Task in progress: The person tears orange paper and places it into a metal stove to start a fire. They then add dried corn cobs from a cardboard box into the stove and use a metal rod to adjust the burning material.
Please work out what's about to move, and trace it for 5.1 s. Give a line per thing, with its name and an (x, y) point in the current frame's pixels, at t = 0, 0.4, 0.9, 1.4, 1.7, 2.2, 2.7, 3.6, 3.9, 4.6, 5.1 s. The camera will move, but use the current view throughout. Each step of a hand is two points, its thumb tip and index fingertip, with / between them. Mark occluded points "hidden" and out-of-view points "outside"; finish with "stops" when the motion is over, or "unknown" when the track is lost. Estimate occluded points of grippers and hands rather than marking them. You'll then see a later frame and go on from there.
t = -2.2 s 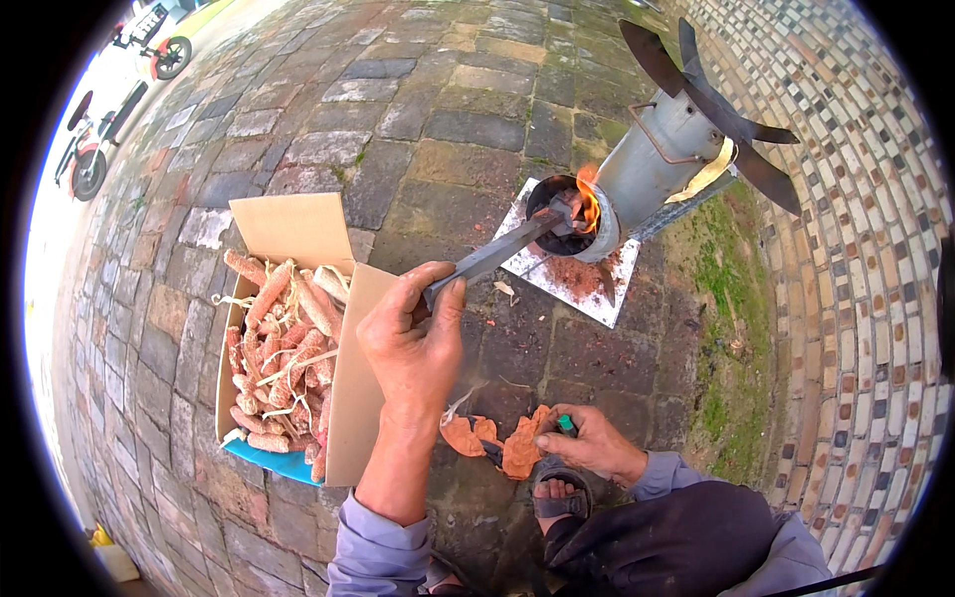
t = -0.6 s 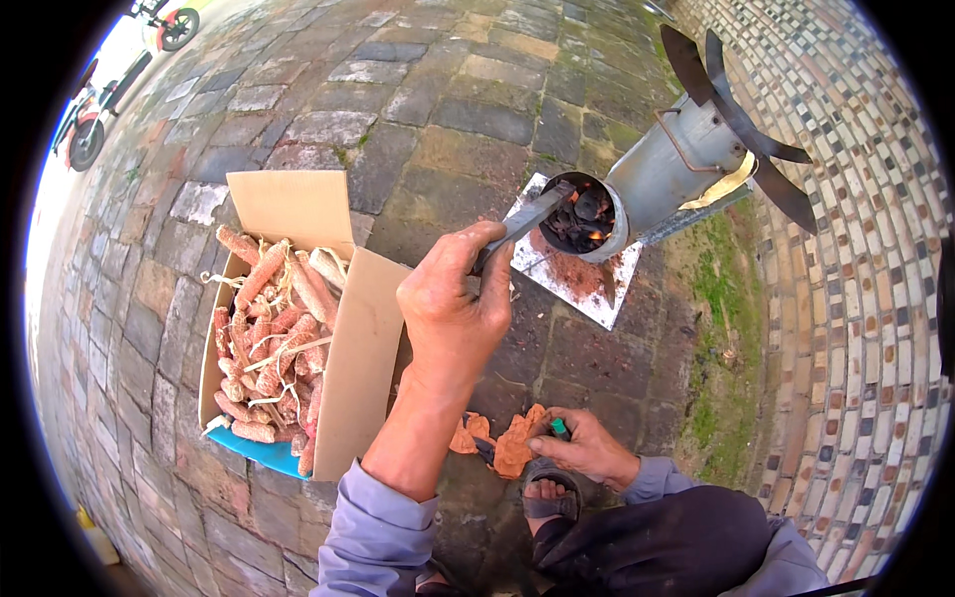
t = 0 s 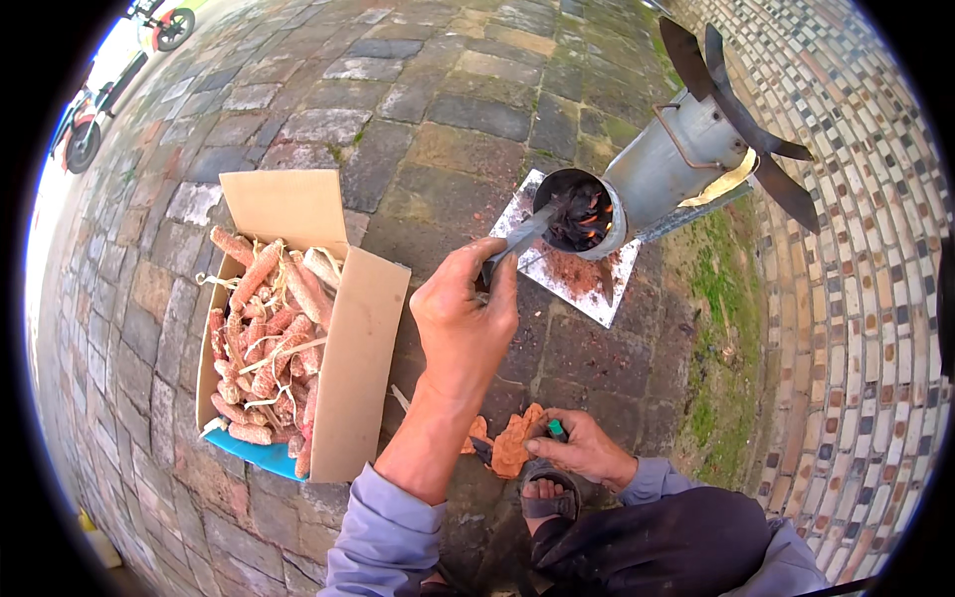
metal tongs: (525, 233) (545, 246) (515, 233) (546, 236) (535, 239) (544, 239) (536, 240) (525, 231) (550, 225) (529, 230) (561, 357)
green lighter: (555, 428) (556, 428) (556, 428) (556, 428) (557, 427) (555, 426) (553, 427) (557, 426) (557, 424) (561, 424) (588, 404)
left hand: (505, 257)/(494, 243) (518, 261)/(507, 249) (497, 257)/(488, 239) (542, 261)/(546, 242) (530, 254)/(526, 237) (539, 258)/(536, 241) (519, 242)/(516, 232) (518, 256)/(516, 238) (549, 251)/(550, 234) (526, 264)/(525, 247) (562, 432)/(545, 425)
right hand: (529, 444)/(530, 443) (529, 444)/(530, 443) (531, 444)/(530, 441) (529, 443)/(528, 442) (529, 441)/(531, 442) (527, 441)/(529, 441) (526, 442)/(526, 440) (529, 440)/(533, 436) (530, 439)/(531, 439) (534, 439)/(537, 437) (583, 403)/(561, 405)

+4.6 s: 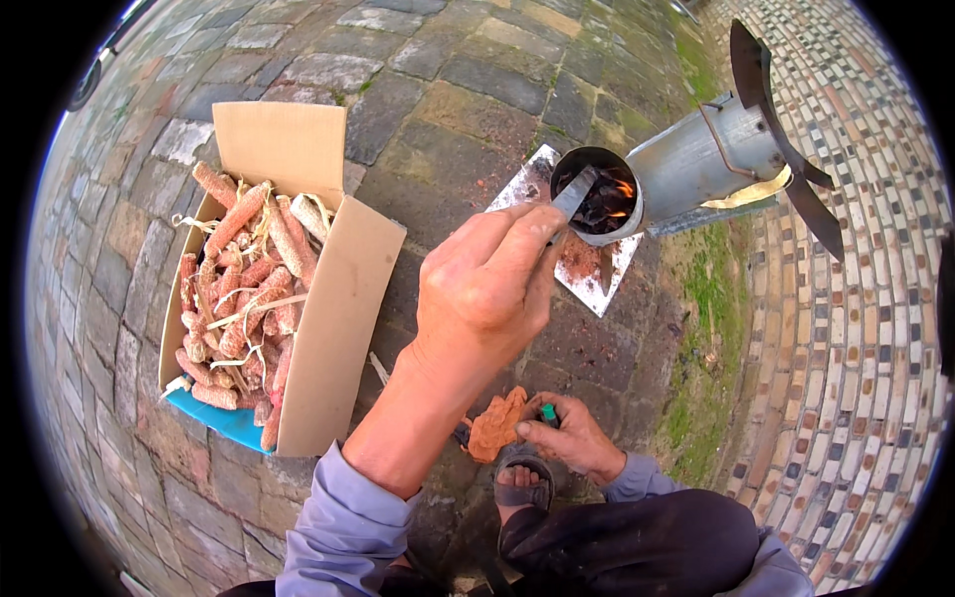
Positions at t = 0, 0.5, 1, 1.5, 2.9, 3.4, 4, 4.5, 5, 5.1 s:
metal tongs: (569, 201) (570, 339) (589, 368) (602, 360) hidden (608, 348) stops
green lighter: (548, 412) (580, 395) (595, 397) hidden (603, 377) (590, 379) (569, 398) stops
crumpled orange paper: (495, 425) (495, 425) (495, 425) (495, 425) (569, 368) (526, 252) (578, 185) (587, 183) stops
left hand: (548, 239)/(553, 220) (550, 422)/(535, 413) (518, 440)/(515, 405) (418, 412)/(430, 386) (521, 387)/(516, 368) (477, 281)/(465, 270) (532, 181)/(529, 181) (550, 167)/(546, 172) (558, 158)/(554, 162) (558, 158)/(554, 162)
right hand: (519, 426)/(521, 424) (577, 394)/(549, 392) (577, 401)/(583, 401) (594, 387)/(609, 375) (566, 368)/(565, 364) (564, 376)/(560, 379) (539, 402)/(541, 402) (537, 408)/(538, 407) stops

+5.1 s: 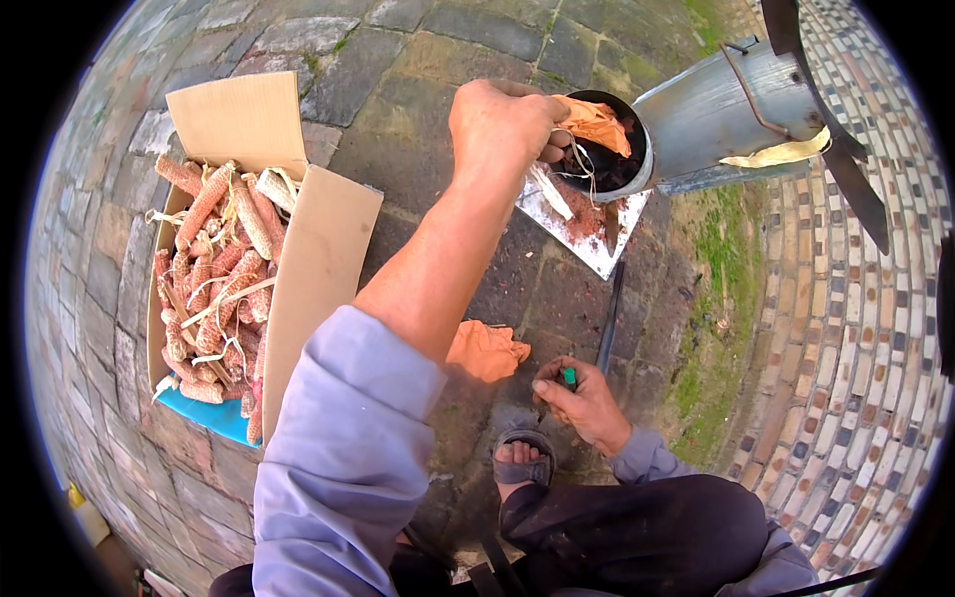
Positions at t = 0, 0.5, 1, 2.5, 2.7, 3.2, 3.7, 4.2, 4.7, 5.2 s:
green lighter: (569, 375) (569, 376) (568, 378) (571, 365) (546, 362) (538, 370) (583, 345) (581, 360) (575, 369) (567, 378)
crumpled orange paper: (592, 124) (588, 130) (581, 133) (570, 139) stops
crumpled orange paper: (486, 351) (486, 351) (486, 351) (486, 351) (492, 350) (505, 371) (513, 364) (519, 388) (524, 384) (516, 370)
left hand: (555, 103)/(550, 108) (551, 118)/(536, 114) (541, 126)/(528, 117) (458, 294)/(447, 258) (452, 362)/(459, 327) (466, 375)/(469, 363) (464, 377)/(464, 355) (508, 404)/(502, 374) (512, 397)/(507, 371) (496, 370)/(491, 345)
right hand: (537, 383)/(538, 384) (538, 385)/(540, 381) (537, 386)/(538, 388) (538, 375)/(543, 365) (520, 373)/(532, 342) (512, 382)/(522, 357) (553, 356)/(564, 348) (545, 372)/(552, 354) (533, 379)/(543, 363) (545, 368)/(552, 357)

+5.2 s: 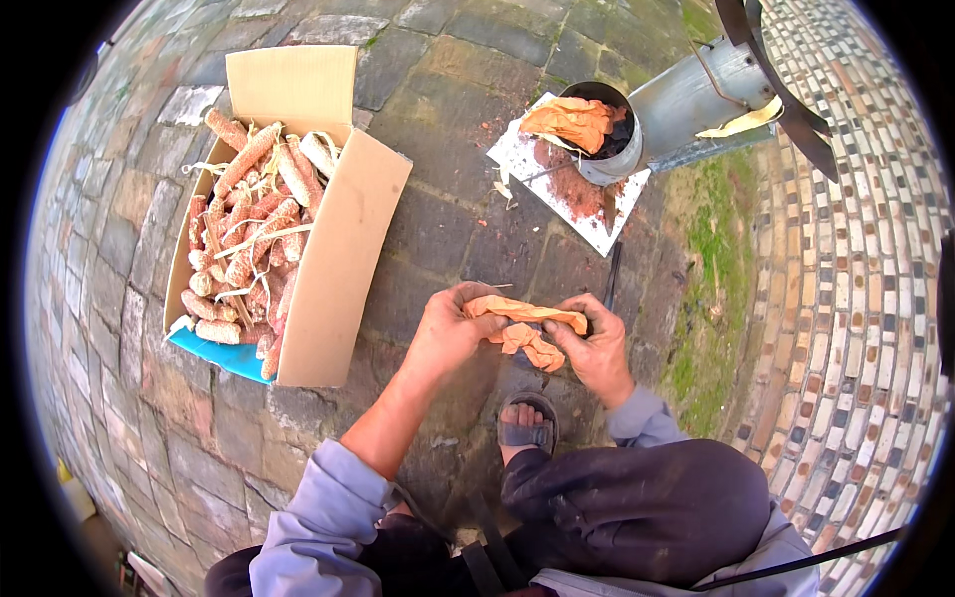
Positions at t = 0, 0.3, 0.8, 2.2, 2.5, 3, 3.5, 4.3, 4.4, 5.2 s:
green lighter: (570, 331) (566, 336) (559, 343) (570, 330) (580, 326) (584, 325) (585, 321) (587, 320) (588, 320) (609, 309)
crumpled orange paper: (525, 315) (511, 314) (532, 344) (539, 335) (536, 329) (537, 331) (538, 325) (533, 326) (533, 326) (524, 196)
left hand: (505, 324)/(500, 304) (487, 315)/(489, 293) (513, 330)/(524, 322) (519, 347)/(525, 325) (518, 345)/(519, 322) (526, 333)/(519, 334) (521, 333)/(520, 316) (511, 331)/(507, 319) (510, 331)/(506, 318) (501, 199)/(488, 197)
right hand: (549, 324)/(556, 314) (539, 336)/(542, 321) (534, 353)/(518, 329) (541, 346)/(533, 342) (549, 328)/(543, 328) (548, 329)/(545, 328) (559, 315)/(549, 314) (553, 320)/(550, 315) (553, 321)/(550, 316) (581, 306)/(577, 305)

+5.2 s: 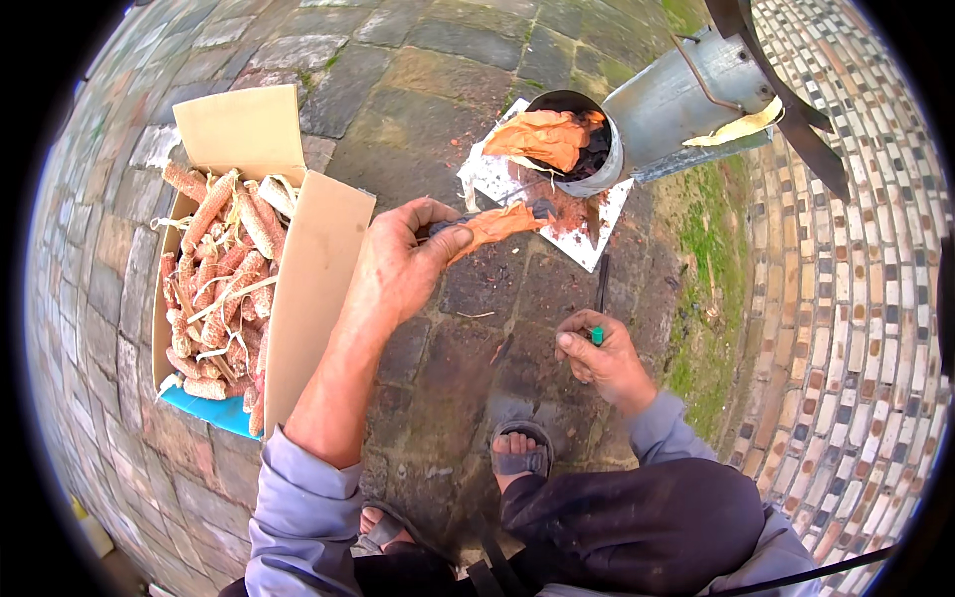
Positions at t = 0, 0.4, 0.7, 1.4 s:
green lighter: (595, 334) (575, 347) (567, 358) (562, 364)
crumpled orange paper: (494, 225) (553, 147) (563, 150) (564, 126)
left hand: (468, 232)/(456, 228) (517, 150)/(497, 132) (532, 150)/(519, 135) (532, 123)/(509, 122)
right hand: (564, 334)/(561, 330) (542, 352)/(541, 353) (534, 365)/(533, 365) (531, 372)/(530, 370)

